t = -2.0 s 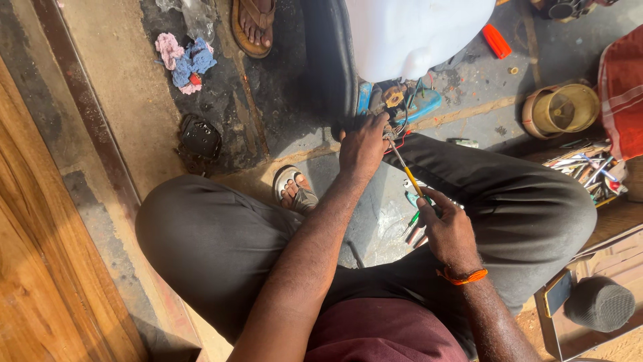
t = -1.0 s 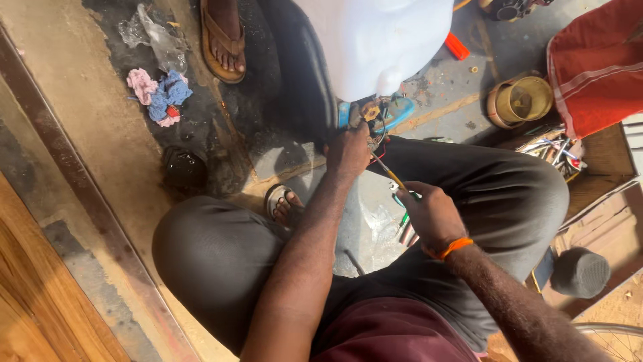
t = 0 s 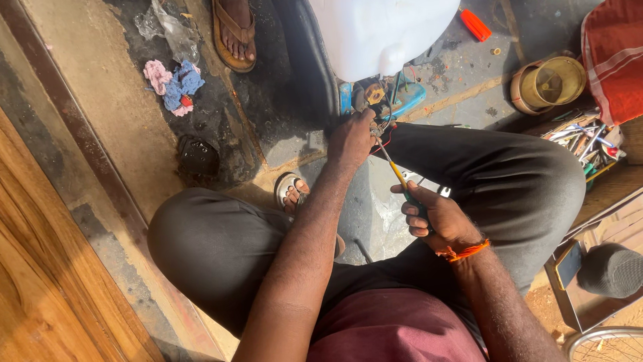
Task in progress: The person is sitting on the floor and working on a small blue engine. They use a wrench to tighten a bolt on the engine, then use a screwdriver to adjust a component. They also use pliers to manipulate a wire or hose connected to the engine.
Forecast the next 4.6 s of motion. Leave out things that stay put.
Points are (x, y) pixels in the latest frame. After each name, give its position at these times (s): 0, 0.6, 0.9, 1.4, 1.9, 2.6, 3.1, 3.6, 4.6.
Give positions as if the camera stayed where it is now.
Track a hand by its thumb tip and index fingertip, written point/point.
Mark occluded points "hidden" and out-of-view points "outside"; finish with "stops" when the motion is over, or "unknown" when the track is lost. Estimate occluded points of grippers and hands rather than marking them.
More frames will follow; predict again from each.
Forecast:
yellow and dark green screwdriver: (401, 178) (398, 174) (397, 173) (399, 168) (399, 175) (392, 180) (389, 173) (386, 170) (393, 172)
left hand: (374, 137)/(370, 115) (371, 136)/(369, 118) (370, 135)/(370, 120) (372, 129)/(369, 109) (391, 156)/(402, 174) (386, 158)/(399, 178) (412, 174)/(403, 187) (404, 176)/(405, 183) (368, 140)/(365, 106)
right hand: (414, 183)/(395, 193) (412, 179)/(395, 188) (407, 176)/(391, 184) (397, 183)/(404, 186) (412, 178)/(399, 179) (405, 183)/(405, 183) (399, 189)/(391, 193) (400, 190)/(390, 196) (405, 179)/(393, 188)

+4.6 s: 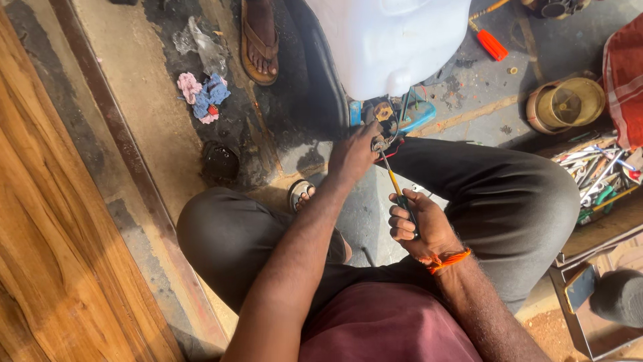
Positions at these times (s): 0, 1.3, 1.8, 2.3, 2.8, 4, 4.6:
yellow and dark green screwdriver: (396, 185) (397, 185) (422, 192) (507, 249) (472, 243) hidden hidden
left hand: (375, 154)/(373, 122) (378, 146)/(380, 129) (378, 146)/(381, 124) (360, 151)/(377, 130) (350, 166)/(370, 139) (269, 252)/(264, 257) (144, 125)/(155, 102)
right hand: (407, 193)/(395, 200) (399, 193)/(396, 200) (433, 213)/(436, 213) (501, 252)/(509, 244) (472, 251)/(480, 247) (432, 236)/(438, 233) (609, 173)/(609, 164)

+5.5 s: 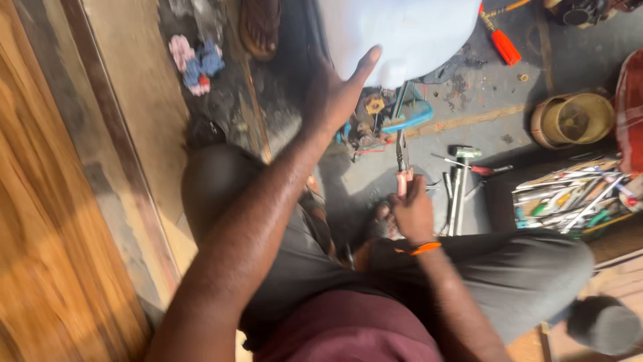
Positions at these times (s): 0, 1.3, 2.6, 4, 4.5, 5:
pink-handled pliers: (403, 170) (398, 188) (398, 188) (426, 180) (396, 159) (381, 166)
left hand: (375, 51)/(323, 48) (359, 157)/(350, 157) (341, 152)/(336, 149) (387, 150)/(387, 164) (393, 143)/(398, 154) (386, 148)/(389, 158)
right hand: (390, 197)/(407, 185) (387, 147)/(379, 147) (408, 144)/(402, 144) (422, 177)/(412, 171) (387, 173)/(396, 150) (368, 195)/(409, 152)

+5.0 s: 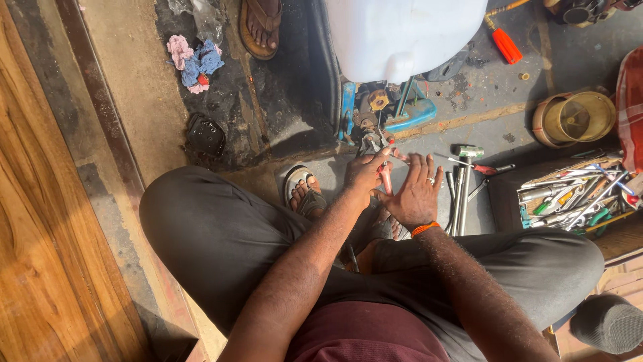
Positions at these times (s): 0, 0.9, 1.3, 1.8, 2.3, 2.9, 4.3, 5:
pink-handled pliers: (387, 164) (380, 167) (378, 175) (372, 167) (368, 166) (368, 167) (396, 187) (400, 167)
left hand: (390, 147)/(392, 157) (366, 148)/(377, 159) (374, 165)/(363, 170) (370, 162)/(359, 157) (358, 162)/(346, 157) (359, 167)/(351, 160) (384, 174)/(384, 177) (372, 147)/(382, 153)
right hand: (371, 195)/(413, 151) (378, 173)/(394, 166) (370, 207)/(395, 191) (353, 185)/(380, 170) (337, 189)/(389, 151) (344, 195)/(389, 148) (401, 193)/(386, 192) (399, 186)/(403, 173)

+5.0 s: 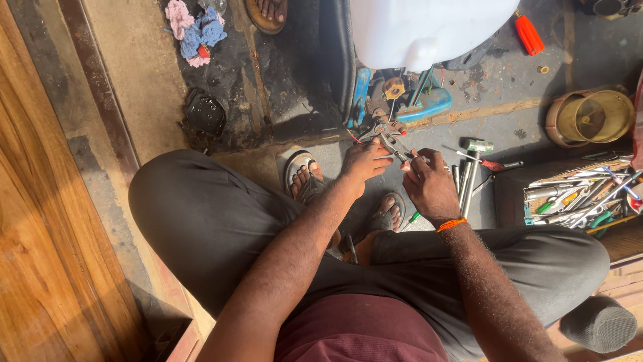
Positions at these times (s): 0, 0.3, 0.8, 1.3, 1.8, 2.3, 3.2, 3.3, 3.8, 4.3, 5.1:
pink-handled pliers: (410, 159) (410, 155) (417, 150) (398, 172) (427, 186) (407, 172) (386, 157) (384, 156) (381, 157) (392, 157) (518, 254)
blue-framed sprayer engine with white tank: (422, 38) (422, 38) (422, 38) (422, 38) (422, 38) (422, 38) (422, 38) (422, 38) (422, 38) (422, 38) (389, 4)
left hand: (379, 135)/(389, 142) (377, 134)/(389, 143) (377, 132)/(391, 142) (358, 122)/(385, 135) (365, 127)/(371, 143) (385, 148)/(389, 159) (380, 148)/(376, 147) (379, 147)/(374, 146) (378, 151)/(371, 172) (395, 161)/(390, 165) (367, 61)/(305, 36)
right hand: (405, 178)/(410, 164) (407, 176)/(414, 162) (414, 162)/(424, 149) (397, 172)/(409, 166) (429, 193)/(413, 190) (422, 173)/(392, 175) (369, 195)/(412, 137) (365, 194)/(413, 138) (370, 171)/(393, 155) (378, 184)/(402, 172) (508, 239)/(506, 250)

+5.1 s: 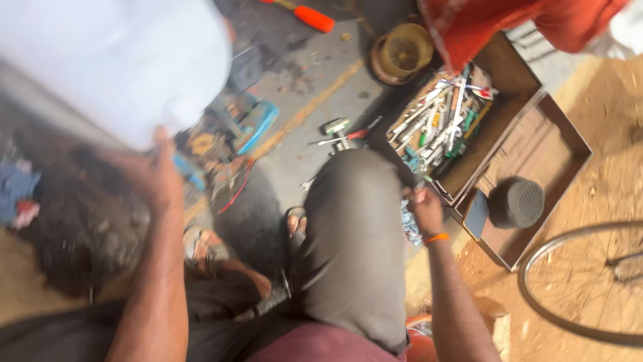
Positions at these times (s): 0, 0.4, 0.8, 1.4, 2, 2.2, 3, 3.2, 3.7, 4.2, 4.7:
pink-handled pliers: (418, 192) (373, 219) (350, 240) (356, 241) hidden hidden (238, 154) (230, 150) (197, 162) (229, 142) (258, 122)
large green-handled screwdriver: hidden (343, 257) (343, 257) (343, 257) (375, 113) (331, 118) (190, 161) (180, 164) (165, 169) (167, 166) (174, 177)
blue-framed sprayer engine with white tank: (131, 80) (169, 84) (194, 90) (145, 93) (181, 66) stops
left hand: (164, 129)/(94, 140) (105, 110)/(51, 124) (232, 169)/(176, 170) (155, 162)/(114, 151) (322, 157)/(309, 124) (347, 142)/(325, 100) (253, 143)/(240, 139) (238, 139)/(228, 131) (206, 154)/(196, 143) (194, 149)/(181, 140) (209, 160)/(197, 152)
right hand: (403, 186)/(409, 194) (367, 217)/(374, 217) (350, 233)/(358, 231) (354, 242)/(361, 241) (404, 133)/(408, 130) (368, 131)/(370, 115) (238, 155)/(230, 141) (227, 149)/(217, 138) (199, 160)/(189, 144) (231, 142)/(228, 115) (266, 149)/(266, 133)

